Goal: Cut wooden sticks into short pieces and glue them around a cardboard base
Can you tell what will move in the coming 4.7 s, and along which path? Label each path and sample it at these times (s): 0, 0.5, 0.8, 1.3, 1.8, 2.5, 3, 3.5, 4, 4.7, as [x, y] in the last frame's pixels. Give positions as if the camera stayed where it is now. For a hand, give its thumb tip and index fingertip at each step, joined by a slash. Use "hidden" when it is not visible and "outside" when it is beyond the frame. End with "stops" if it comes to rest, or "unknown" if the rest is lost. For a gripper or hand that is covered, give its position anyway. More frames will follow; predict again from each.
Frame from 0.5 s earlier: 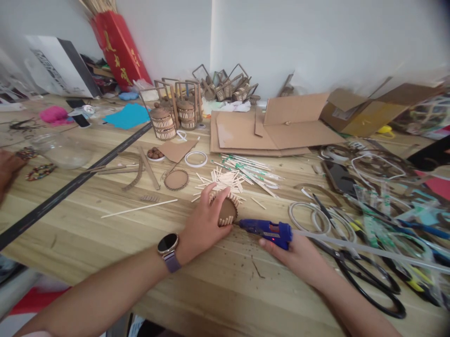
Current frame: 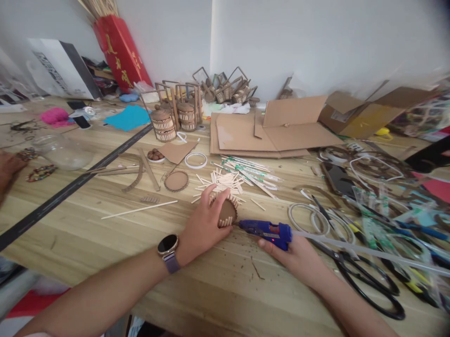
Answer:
blue hot glue gun: [271, 231] [272, 242] [268, 240] [268, 240] [268, 240] [268, 240] [268, 240] [268, 240] [272, 238] [287, 217]
short wooden stick piece: [258, 204] [258, 204] [258, 204] [255, 205] [240, 221] [236, 222] [235, 223] [234, 222] hidden hidden
right hand: [258, 238]/[251, 226] [272, 242]/[289, 262] [279, 214]/[288, 223] [261, 207]/[254, 203] [245, 222]/[240, 227] [239, 221]/[237, 228] [239, 219]/[239, 225] [249, 216]/[246, 213] [287, 256]/[291, 253] [284, 233]/[284, 226]

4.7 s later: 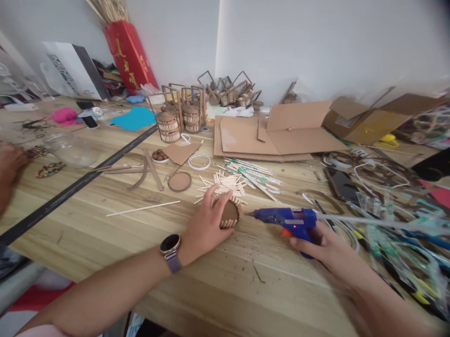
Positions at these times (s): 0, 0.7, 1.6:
blue hot glue gun: [290, 220] [275, 232] [274, 234]
right hand: [286, 236]/[286, 230] [265, 242]/[260, 240] [263, 239]/[255, 230]

